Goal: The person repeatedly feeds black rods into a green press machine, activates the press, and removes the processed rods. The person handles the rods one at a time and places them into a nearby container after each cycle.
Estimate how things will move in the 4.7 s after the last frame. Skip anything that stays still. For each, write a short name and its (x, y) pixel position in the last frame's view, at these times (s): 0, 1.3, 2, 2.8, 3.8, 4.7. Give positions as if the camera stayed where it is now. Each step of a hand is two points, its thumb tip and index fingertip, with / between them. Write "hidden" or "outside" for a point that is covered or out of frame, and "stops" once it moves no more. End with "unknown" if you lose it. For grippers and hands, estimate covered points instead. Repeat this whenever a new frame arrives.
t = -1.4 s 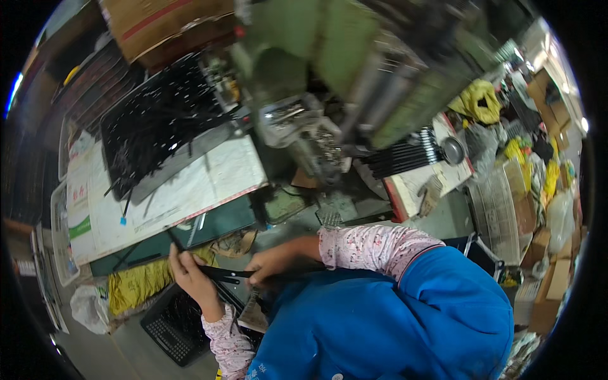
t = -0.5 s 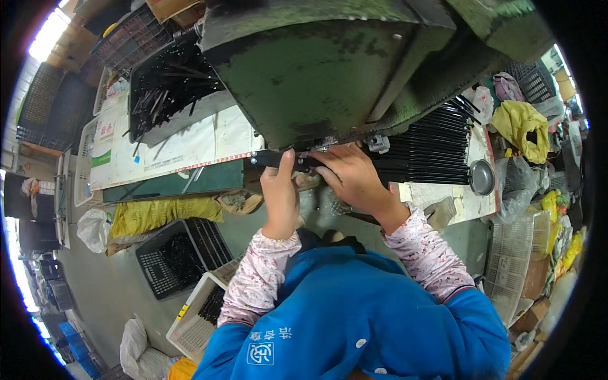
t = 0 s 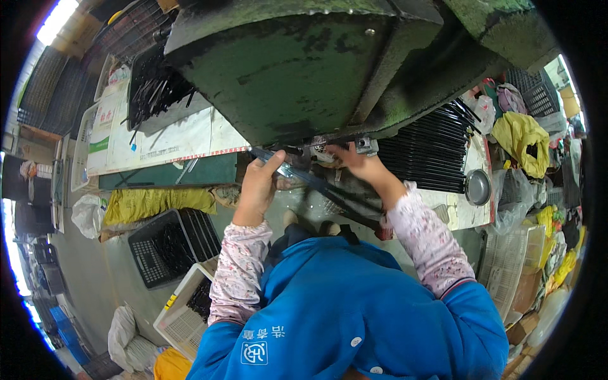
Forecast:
black hinged metal linkage: (302, 178) (311, 189) (310, 187) (325, 192) (325, 192) (315, 172)
black metal rod: hidden hidden hidden (415, 187) (341, 170) (329, 158)
left hand: (280, 151)/(285, 155) (293, 191)/(291, 192) (295, 187)/(295, 194) (280, 208)/(284, 211) (276, 173)/(277, 166) (345, 178)/(357, 182)
right hand: (327, 153)/(322, 147) (345, 126)/(351, 130) (325, 144)/(321, 139) (397, 193)/(397, 189) (333, 176)/(333, 166) (336, 161)/(336, 149)

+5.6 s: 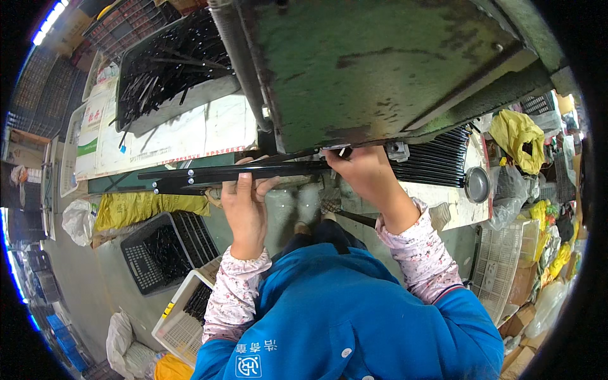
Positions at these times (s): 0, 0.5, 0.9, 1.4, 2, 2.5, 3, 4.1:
black hinged metal linkage: (233, 177) (231, 178) (233, 178) (231, 178) (233, 165) (239, 169) (248, 168) (263, 169)
black metal rod: (266, 166) (260, 164) (261, 163) (258, 158) (245, 142) (245, 153) (249, 154) hidden
left hand: (242, 170)/(248, 157) (244, 170)/(248, 162) (243, 170)/(251, 166) (246, 169)/(247, 161) (252, 155)/(251, 143) (261, 160)/(263, 151) (273, 164)/(283, 161) (336, 201)/(330, 184)
right hand: (335, 159)/(331, 146) (317, 153)/(316, 135) (324, 162)/(327, 143) (340, 148)/(336, 132) (332, 135)/(332, 120) (339, 140)/(336, 128) (335, 139)/(336, 133) (304, 154)/(307, 154)

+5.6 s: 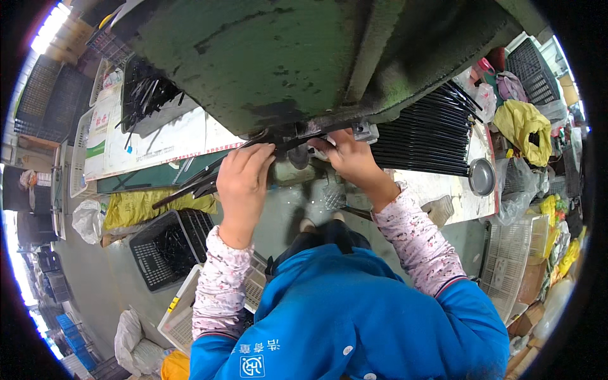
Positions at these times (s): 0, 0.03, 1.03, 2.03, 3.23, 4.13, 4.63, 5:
black hinged metal linkage: (223, 175) (224, 175) (252, 207) (266, 162) (273, 149) (199, 168) stops
black hinged metal linkage: hidden hidden hidden hidden hidden (229, 68) (241, 170) (298, 151)
black metal rod: (261, 155) (262, 155) (265, 199) (258, 165) (257, 154) hidden hidden hidden
left hand: (270, 161)/(270, 146) (269, 161)/(269, 146) (266, 197)/(275, 192) (246, 139)/(247, 133) (265, 146)/(267, 143) (223, 76)/(226, 67) (200, 144)/(218, 143) (279, 134)/(281, 127)
right hand: (318, 144)/(318, 132) (316, 144)/(317, 130) (332, 131)/(331, 124) (308, 153)/(300, 140) (335, 129)/(335, 115) (356, 145)/(358, 134) (285, 216)/(289, 207) (325, 168)/(328, 160)

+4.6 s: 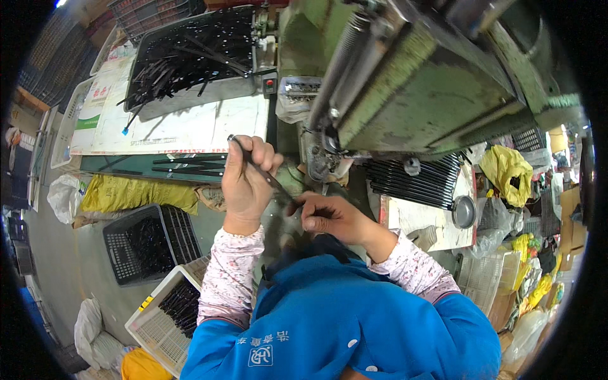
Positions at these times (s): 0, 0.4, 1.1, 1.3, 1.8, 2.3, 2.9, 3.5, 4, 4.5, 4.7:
black hinged metal linkage: (269, 179) (320, 169) (308, 187) (307, 189) (307, 189) (307, 189) (307, 189) (322, 184) (247, 168) (240, 163) (241, 163)
black metal rod: hidden hidden hidden (411, 200) (400, 209) (391, 176) (368, 179) (367, 188) (273, 165) (273, 160) (277, 160)
left hand: (238, 143)/(255, 147) (309, 150)/(309, 144) (299, 166)/(296, 173) (299, 203)/(289, 213) (337, 202)/(332, 207) (310, 175)/(312, 172) (327, 210)/(322, 213) (351, 193)/(360, 193) (271, 169)/(272, 176) (250, 156)/(260, 154) (253, 152)/(253, 164)
right hand: (305, 229)/(309, 221) (346, 190)/(350, 182) (333, 180)/(331, 167) (379, 194)/(380, 190) (366, 206)/(368, 198) (343, 189)/(339, 172) (328, 163)/(331, 154) (347, 184)/(351, 174) (333, 150)/(335, 138) (355, 147)/(355, 137) (348, 153)/(344, 144)

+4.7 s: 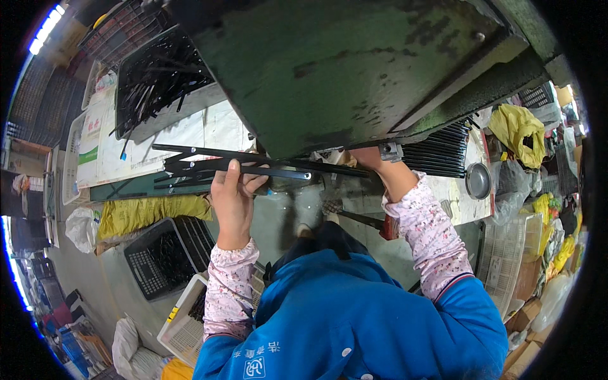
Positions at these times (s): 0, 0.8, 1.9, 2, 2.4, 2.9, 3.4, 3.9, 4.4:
black hinged metal linkage: (230, 168) (232, 171) (240, 163) (240, 160) (244, 167) (235, 166) stops
black metal rod: (261, 160) (260, 162) (244, 144) (240, 140) hidden hidden hidden hidden hidden
black metal rod: hidden hidden hidden hidden hidden (414, 180) (300, 182) (266, 166) (267, 169)
left hand: (232, 157)/(236, 169) (237, 164)/(245, 166) (272, 158)/(266, 147) (272, 152)/(264, 141) (272, 157)/(266, 150) (291, 184)/(297, 184) (258, 190)/(259, 183) (248, 173)/(247, 166) (255, 178)/(268, 185)
right hand: (338, 138)/(333, 128) (324, 145)/(325, 144) (362, 144)/(361, 141) (351, 150)/(353, 147) (304, 158)/(305, 144) (376, 183)/(376, 174) (352, 181)/(361, 158) (320, 160)/(321, 143) (318, 151)/(318, 134)

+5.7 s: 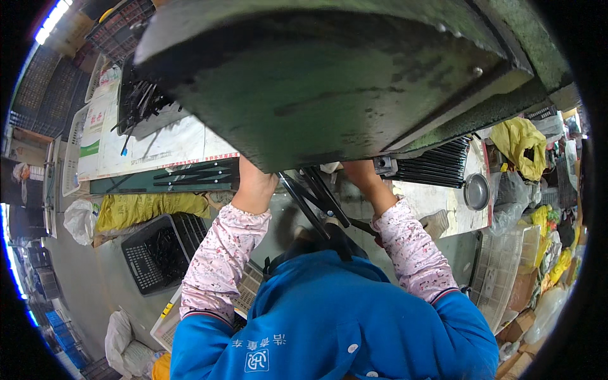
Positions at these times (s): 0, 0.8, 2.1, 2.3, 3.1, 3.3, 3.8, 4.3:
black hinged metal linkage: (304, 188) (271, 180) (273, 168) (223, 174) (203, 155) stops
black hinged metal linkage: hidden hidden hidden hidden hidden (192, 119) (241, 203) (298, 169)
black metal rod: (302, 204) (247, 183) (263, 174) (218, 181) hidden hidden hidden hidden
left hand: (263, 131)/(265, 120) (263, 170)/(255, 166) (261, 157)/(261, 154) (218, 165)/(220, 167) (223, 97)/(230, 88) (190, 126)/(192, 117) (169, 171)/(184, 150) (272, 144)/(264, 145)
right hand: (339, 155)/(336, 145) (306, 183)/(311, 173) (337, 141)/(337, 130) (342, 143)/(343, 131) (353, 168)/(353, 162) (340, 191)/(341, 185) (284, 250)/(283, 248) (316, 209)/(321, 205)

